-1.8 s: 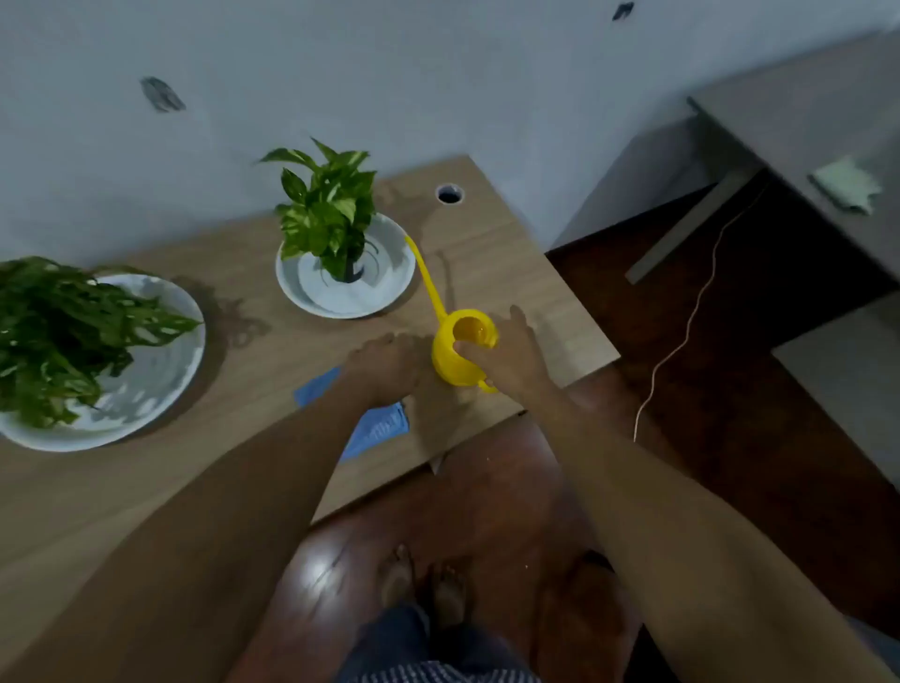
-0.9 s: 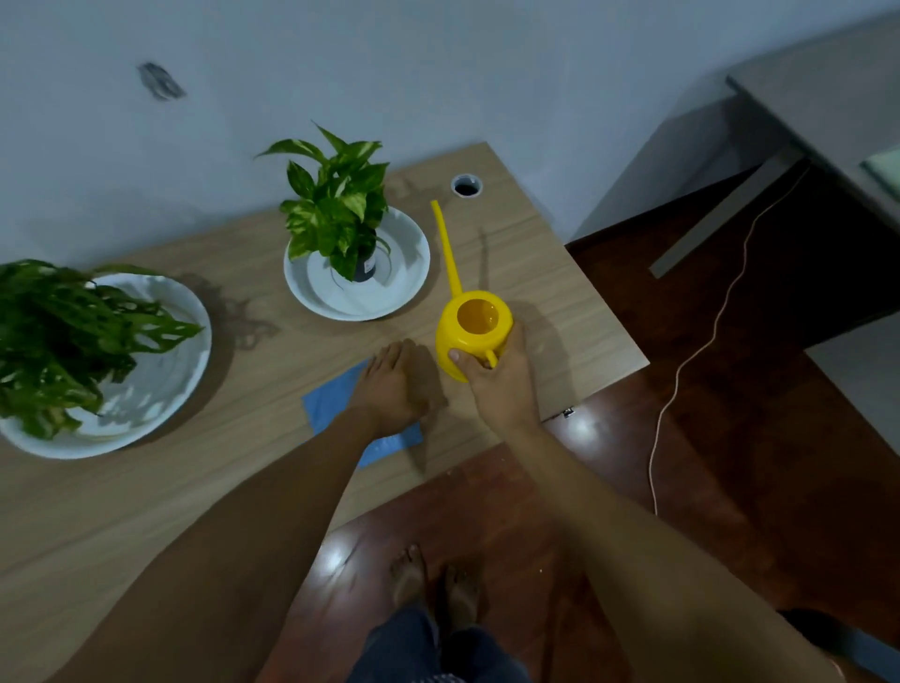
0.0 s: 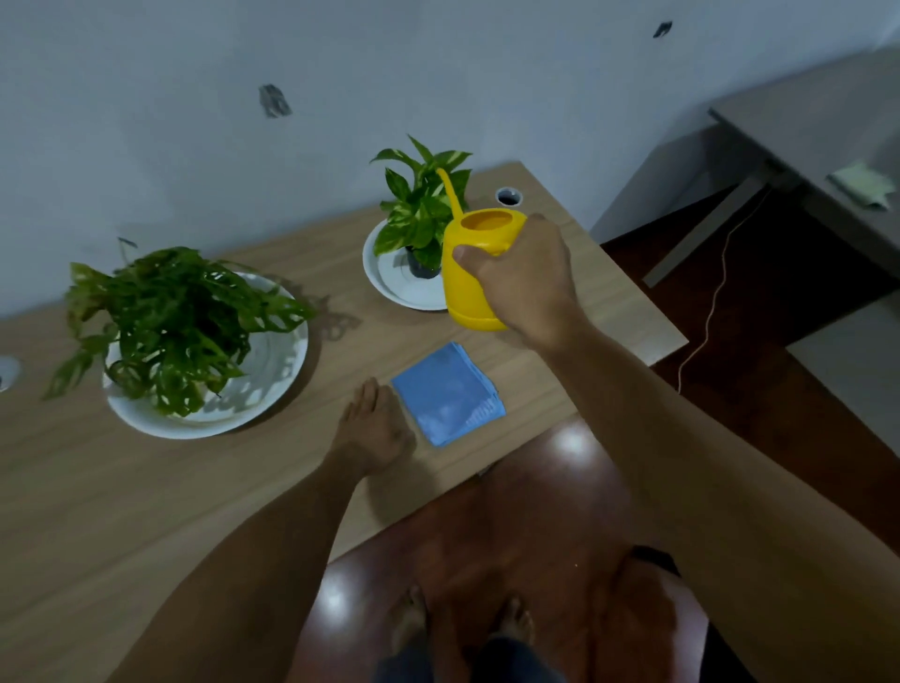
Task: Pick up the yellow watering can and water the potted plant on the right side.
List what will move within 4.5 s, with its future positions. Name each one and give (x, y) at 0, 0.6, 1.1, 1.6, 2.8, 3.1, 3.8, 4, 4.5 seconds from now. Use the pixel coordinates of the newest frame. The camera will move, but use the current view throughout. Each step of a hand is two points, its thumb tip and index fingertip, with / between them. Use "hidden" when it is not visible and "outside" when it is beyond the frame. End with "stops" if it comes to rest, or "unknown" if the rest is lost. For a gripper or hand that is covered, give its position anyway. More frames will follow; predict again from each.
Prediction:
yellow watering can: (478, 270) (472, 256) (494, 250) (483, 239) (479, 229) (506, 242) (475, 259) (488, 251) (495, 237)
right hand: (459, 241)/(509, 225) (450, 211)/(506, 190) (470, 202)/(530, 185) (459, 193)/(521, 174) (456, 177)/(520, 166) (480, 192)/(544, 175) (447, 207)/(513, 191) (462, 200)/(529, 187) (474, 188)/(536, 177)

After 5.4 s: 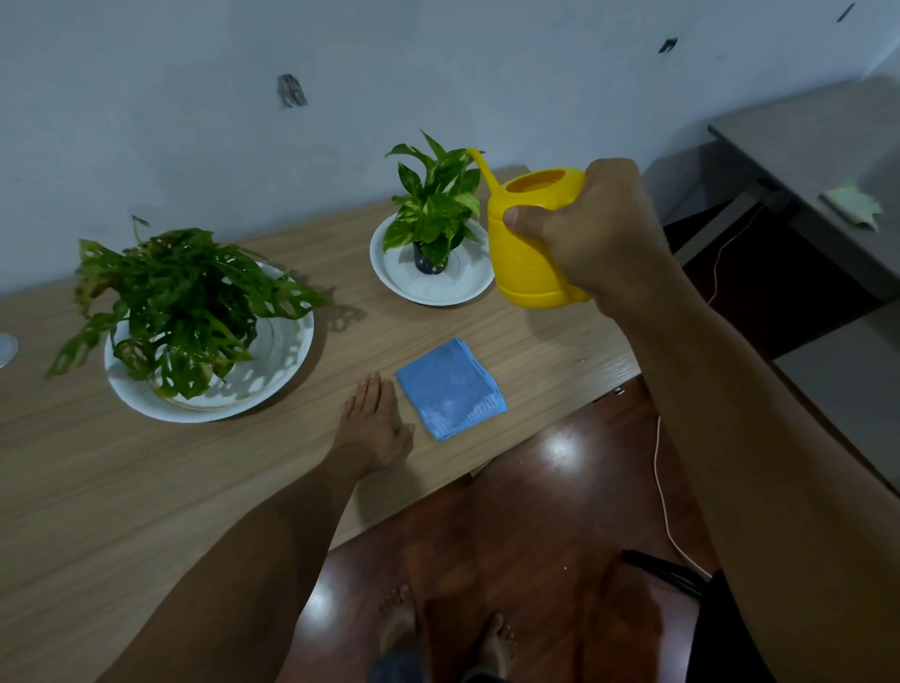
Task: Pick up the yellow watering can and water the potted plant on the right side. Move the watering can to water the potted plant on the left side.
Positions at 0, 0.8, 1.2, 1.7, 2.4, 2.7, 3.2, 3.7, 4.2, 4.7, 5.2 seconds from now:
yellow watering can: (530, 242) (522, 264) (502, 263) (354, 319) (263, 308) (279, 336) (219, 341) (260, 359) (194, 347) (250, 330) (192, 357)
left hand: (411, 421)/(383, 377) (410, 422)/(383, 378) (383, 434)/(353, 389) (300, 481)/(254, 449) (278, 498)/(228, 470) stops
right hand: (512, 198)/(569, 187) (500, 222)/(558, 212) (480, 223)/(526, 214) (308, 286)/(369, 259) (184, 286)/(260, 232) (208, 329)/(277, 269) (148, 329)/(214, 263) (201, 349)/(255, 285) (117, 331)/(189, 259) (182, 315)/(248, 249) (129, 344)/(188, 281)

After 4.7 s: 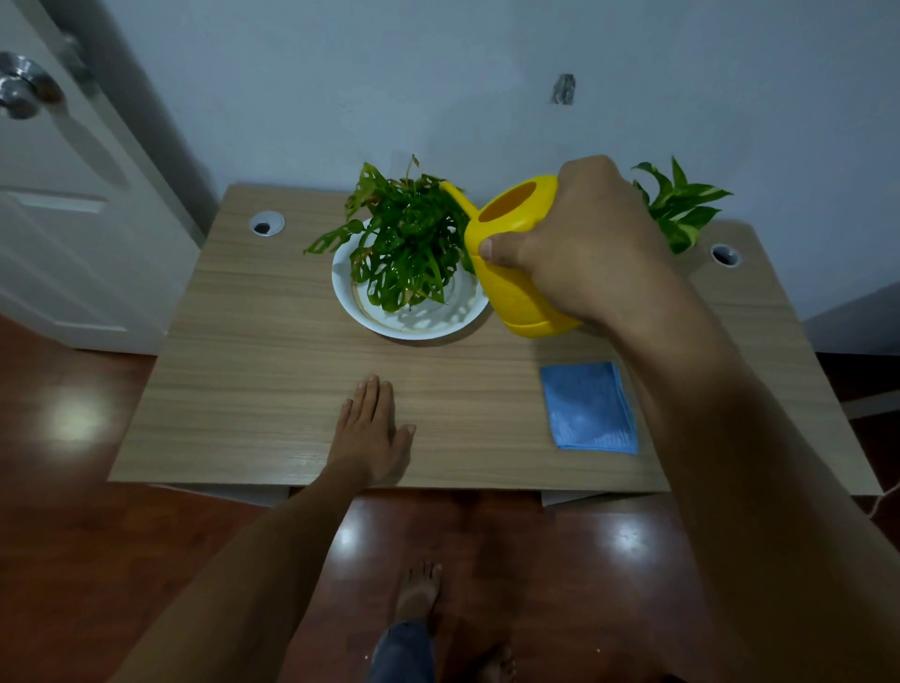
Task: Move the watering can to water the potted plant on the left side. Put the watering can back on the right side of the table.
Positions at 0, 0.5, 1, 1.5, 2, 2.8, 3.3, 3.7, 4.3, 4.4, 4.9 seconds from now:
yellow watering can: (516, 263) (471, 265) (501, 245) (487, 282) (515, 302) (568, 258) (704, 330) (768, 383) (759, 402) stops
left hand: (409, 421)/(380, 381) (408, 421)/(380, 381) (408, 421)/(379, 381) (409, 421)/(379, 382) (407, 421)/(379, 382) (472, 399)/(451, 355) (603, 402)/(581, 350) (664, 428)/(654, 367) (697, 439)/(676, 384) (695, 439)/(676, 384) (695, 417)/(678, 377)
right hand: (479, 231)/(549, 198) (439, 237)/(501, 205) (470, 217)/(529, 183) (451, 247)/(512, 223) (478, 265)/(540, 244) (566, 251)/(607, 218) (709, 345)/(764, 310) (771, 396)/(833, 364) (771, 413)/(806, 394) (768, 416)/(803, 396) (830, 413)/(873, 412)

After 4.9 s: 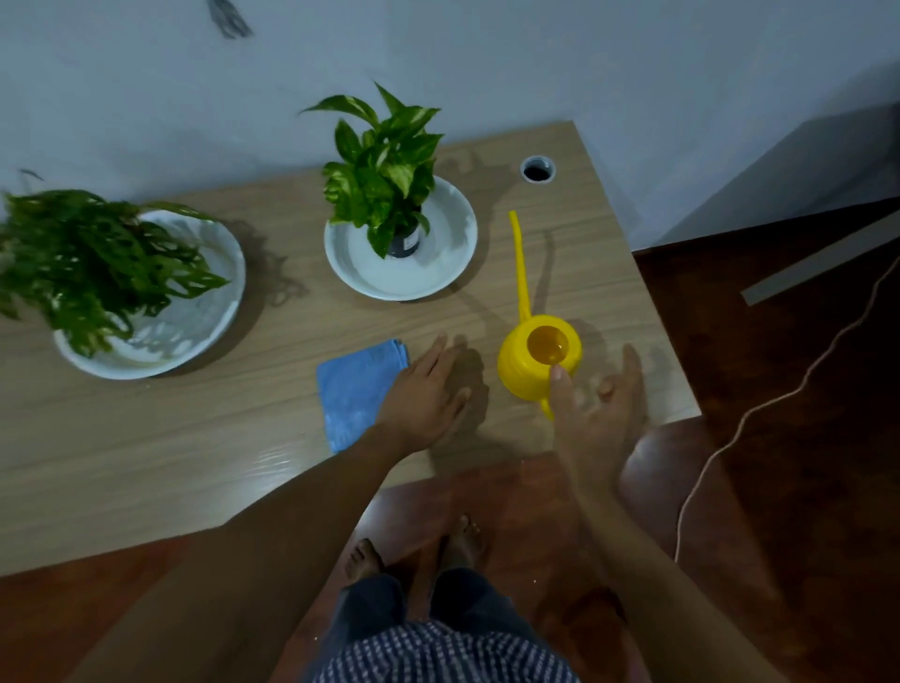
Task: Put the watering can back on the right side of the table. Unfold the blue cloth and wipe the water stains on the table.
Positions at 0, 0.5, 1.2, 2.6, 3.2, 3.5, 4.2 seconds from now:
blue cloth: (360, 391) (373, 397) (361, 386) (306, 284) (297, 309) (298, 290) (326, 305)
left hand: (465, 389)/(453, 344) (331, 382)/(313, 374) (319, 379)/(317, 383) (224, 401)/(148, 408) (223, 400)/(147, 408) (223, 401)/(148, 407) (232, 402)/(158, 399)
right hand: (559, 369)/(627, 349) (400, 360)/(403, 342) (379, 366)/(374, 362) (264, 296)/(286, 262) (251, 317)/(260, 289) (254, 298)/(262, 271) (285, 317)/(292, 286)

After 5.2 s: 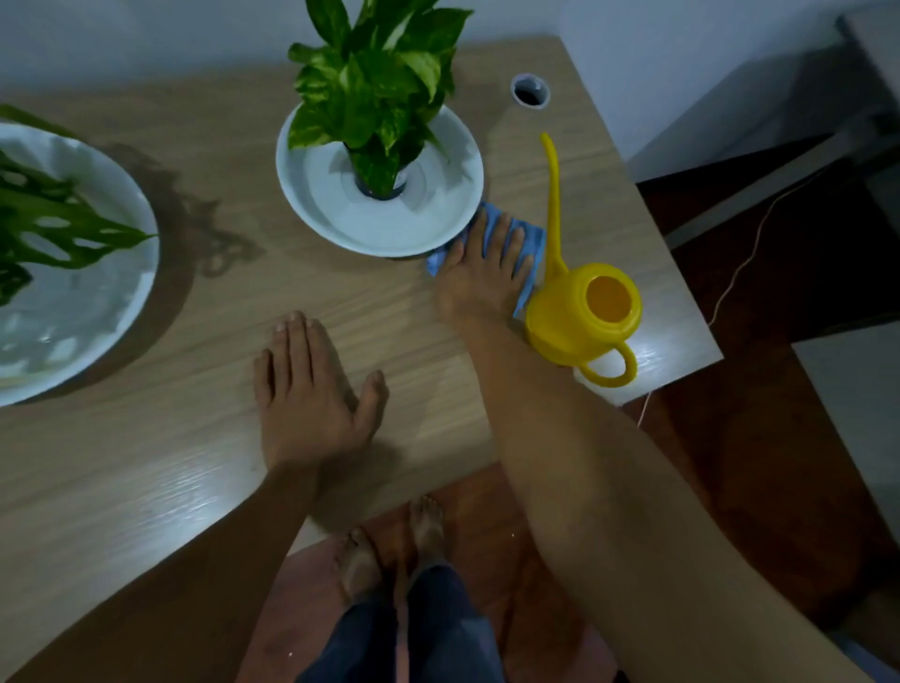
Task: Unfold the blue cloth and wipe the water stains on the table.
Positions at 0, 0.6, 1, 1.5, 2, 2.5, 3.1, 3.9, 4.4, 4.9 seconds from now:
blue cloth: (488, 258) (476, 276) (512, 202) (433, 321) (258, 276) (181, 387) outside outside stops
left hand: (367, 370)/(303, 321) (370, 371)/(304, 323) (372, 370)/(306, 320) (340, 379)/(284, 328) (90, 476)/outside (41, 492)/outside outside outside outside outside
right hand: (461, 241)/(490, 213) (447, 265)/(475, 236) (468, 202)/(498, 167) (396, 319)/(427, 284) (212, 288)/(222, 237) (121, 411)/(143, 348) outside outside unknown

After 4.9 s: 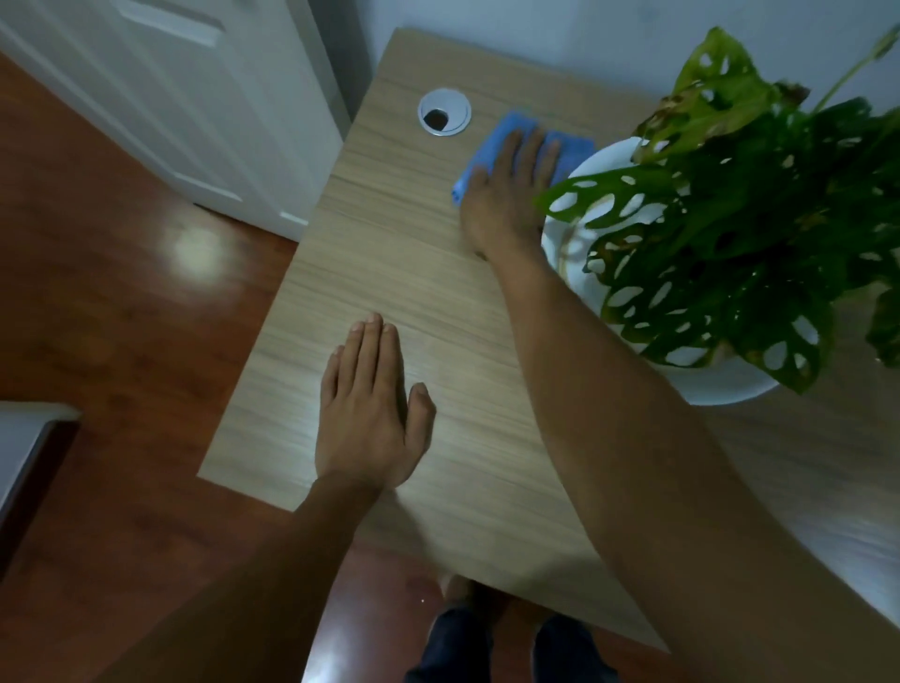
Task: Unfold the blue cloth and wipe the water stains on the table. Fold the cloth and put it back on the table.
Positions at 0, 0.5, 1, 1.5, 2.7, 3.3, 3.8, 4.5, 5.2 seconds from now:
blue cloth: (522, 169) (520, 377) (430, 445) (427, 454) (832, 574) outside outside outside outside
left hand: (414, 383)/(379, 326) (395, 394)/(373, 337) (316, 427)/(279, 374) (307, 424)/(279, 376) (764, 574)/(719, 481) outside/(872, 539) outside outside outside
right hand: (491, 175)/(516, 153) (488, 397)/(494, 342) (406, 483)/(379, 438) (388, 495)/(365, 441) (791, 600)/(775, 537) outside outside outside outside

